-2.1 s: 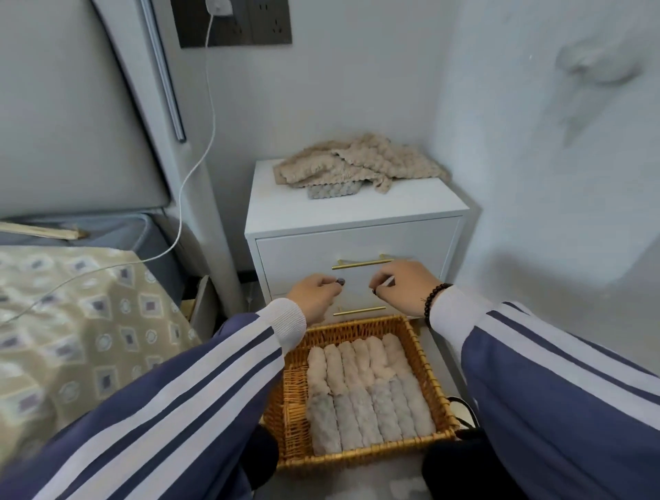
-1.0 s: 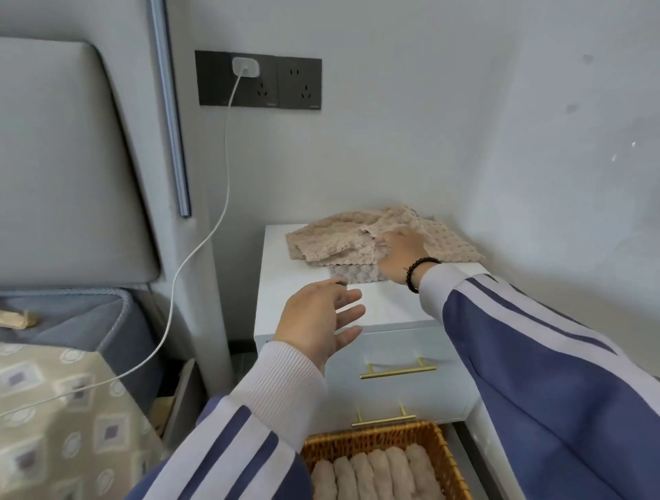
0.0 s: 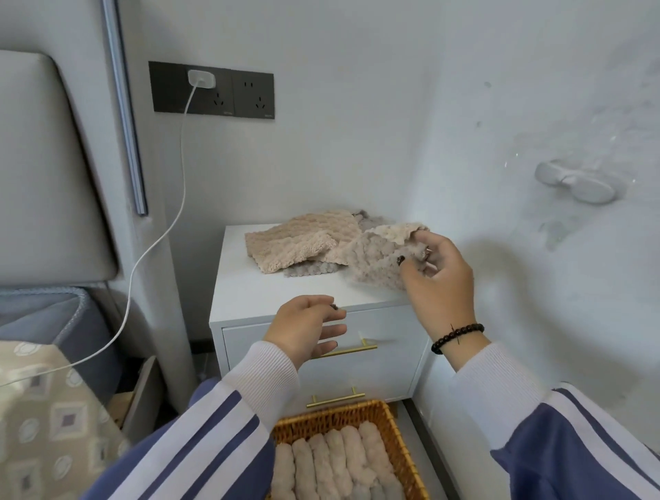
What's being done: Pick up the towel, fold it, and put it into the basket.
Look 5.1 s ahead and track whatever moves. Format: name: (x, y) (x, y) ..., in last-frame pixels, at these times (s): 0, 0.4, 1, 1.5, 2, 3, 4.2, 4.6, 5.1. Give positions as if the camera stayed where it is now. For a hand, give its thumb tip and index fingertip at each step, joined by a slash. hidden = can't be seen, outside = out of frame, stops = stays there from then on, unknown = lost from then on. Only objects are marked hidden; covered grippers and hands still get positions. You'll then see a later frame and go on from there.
beige textured towel: (386, 256) (388, 348) (365, 360) (351, 353) (321, 302) (304, 299) (309, 286) stops
left hand: (333, 310)/(335, 299) (341, 325)/(324, 293) (342, 324)/(339, 332) (276, 330)/(268, 336) (249, 273)/(254, 271) (251, 299)/(221, 307) (257, 292)/(247, 272) (248, 284)/(238, 261) (241, 280)/(242, 264)
right hand: (406, 258)/(409, 232) (396, 283)/(397, 270) (385, 319)/(386, 293) (412, 279)/(434, 290) (381, 257)/(389, 262) (356, 295)/(364, 292) (368, 269)/(370, 265) (369, 271)/(365, 263) (370, 267)/(360, 260)

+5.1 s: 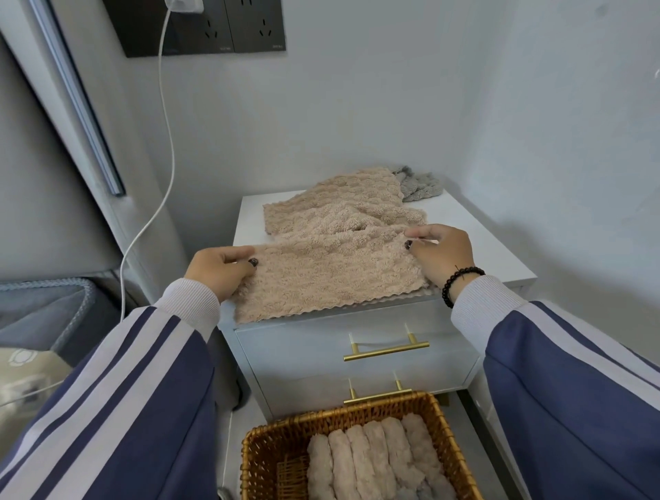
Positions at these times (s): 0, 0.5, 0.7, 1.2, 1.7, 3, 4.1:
beige textured towel: (332, 274) (332, 271) (328, 271) (329, 271) (325, 273) (382, 409) (334, 389)
beige textured towel: (345, 205) (345, 205) (345, 205) (345, 205) (351, 206) (362, 224) (362, 224)
left hand: (253, 267)/(254, 247) (251, 270)/(242, 230) (245, 261)/(237, 230) (302, 268)/(298, 239) (274, 262)/(260, 242) (267, 407)/(282, 396) (318, 343)/(331, 346)
right hand: (416, 244)/(404, 235) (405, 253)/(403, 238) (406, 254)/(401, 231) (325, 267)/(328, 238) (356, 256)/(375, 223) (496, 356)/(495, 335) (330, 435)/(297, 349)

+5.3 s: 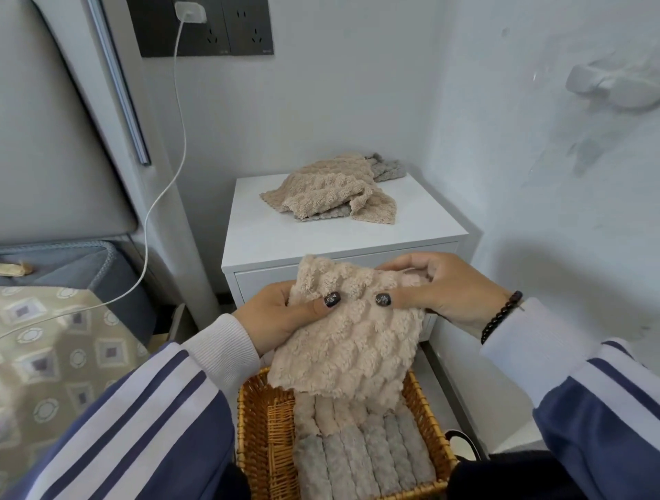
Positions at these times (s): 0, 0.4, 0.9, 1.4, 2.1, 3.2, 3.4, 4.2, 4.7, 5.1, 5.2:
beige textured towel: (351, 330) (358, 307) (377, 299) (379, 291) (344, 345) (263, 411) (269, 412) (282, 407) (290, 413) stops
left hand: (336, 302)/(339, 304) (339, 276)/(343, 281) (363, 323)/(355, 278) (320, 311)/(341, 270) (324, 380)/(312, 327) (256, 371)/(248, 385) (267, 379)/(258, 396) (278, 384)/(279, 398) (292, 373)/(295, 392) (279, 382)/(280, 397) (276, 381)/(279, 396)
right hand: (376, 304)/(374, 274) (378, 301)/(365, 297) (408, 309)/(383, 287) (436, 299)/(406, 272) (360, 358)/(355, 300) (261, 429)/(266, 425) (266, 425)/(268, 424) (272, 435)/(283, 411) (294, 419)/(301, 413) (308, 416)/(302, 413) (310, 413)/(305, 410)

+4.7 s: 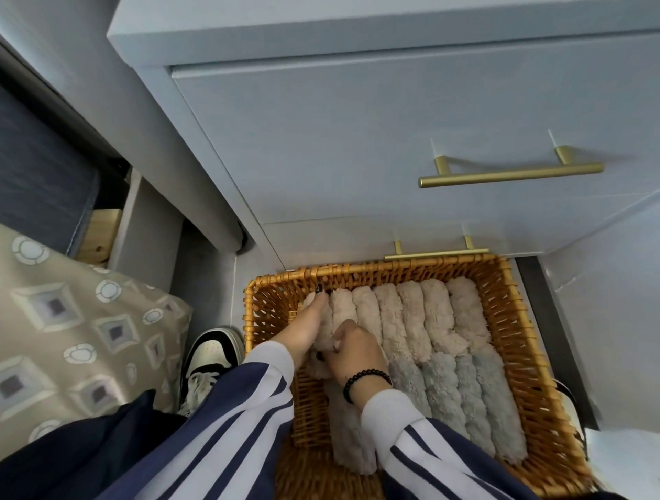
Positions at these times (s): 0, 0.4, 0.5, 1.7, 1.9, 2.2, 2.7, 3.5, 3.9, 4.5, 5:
beige textured towel: (320, 332) (316, 334) (315, 333) (314, 309) stops
beige textured towel: outside outside outside outside outside outside outside hidden hidden hidden (638, 101)
left hand: (326, 285)/(327, 301) (305, 293)/(307, 306) (302, 293)/(305, 307) unknown
right hand: (326, 345)/(335, 336) (346, 345)/(338, 338) (351, 344)/(343, 339) unknown

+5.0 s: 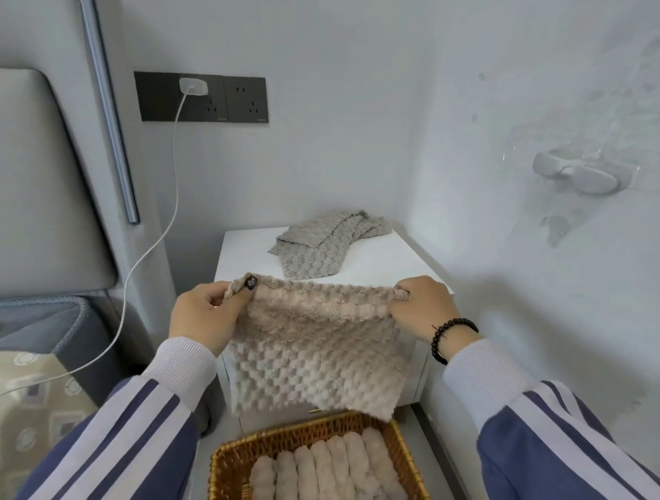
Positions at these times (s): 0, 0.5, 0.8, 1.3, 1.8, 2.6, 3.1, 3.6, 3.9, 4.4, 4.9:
beige textured towel: (318, 345) (308, 317) (306, 301) (310, 282) (302, 289) (304, 295) (299, 295) (296, 300) (299, 299) (308, 300) (322, 318)
left hand: (252, 277)/(254, 293) (232, 268)/(235, 278) (232, 257)/(240, 262) (236, 232)/(254, 239) (228, 259)/(229, 245) (245, 311)/(253, 276) (266, 267)/(271, 257) (274, 285)/(262, 268) (250, 279)/(245, 267) (253, 288)/(236, 272) (245, 317)/(249, 305)
right hand: (401, 304)/(410, 304) (366, 262)/(372, 267) (358, 238)/(359, 242) (380, 212)/(372, 227) (361, 262)/(362, 256) (370, 288)/(367, 283) (336, 264)/(326, 253) (308, 283)/(319, 262) (337, 274)/(347, 268) (357, 276)/(367, 255) (385, 303)/(398, 293)

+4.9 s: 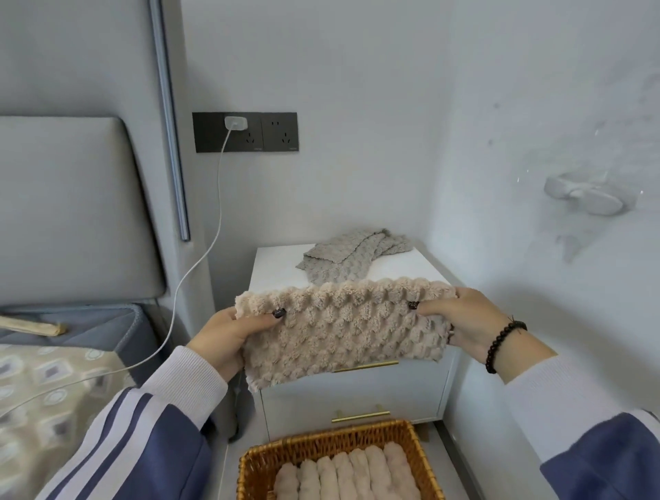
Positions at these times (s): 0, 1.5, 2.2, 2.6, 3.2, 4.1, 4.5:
beige textured towel: (346, 328) (334, 347) (337, 349) (353, 353) (383, 401) (360, 352) (352, 351)
left hand: (278, 324)/(282, 313) (312, 304)/(343, 310) (316, 314)/(331, 318) (336, 304)/(343, 315) (374, 389)/(380, 378) (329, 357)/(336, 336) (301, 384)/(321, 341)
right hand: (405, 314)/(417, 306) (330, 341)/(331, 302) (349, 353)/(336, 308) (365, 344)/(374, 329) (389, 387)/(385, 361) (391, 356)/(373, 344) (395, 362)/(383, 334)

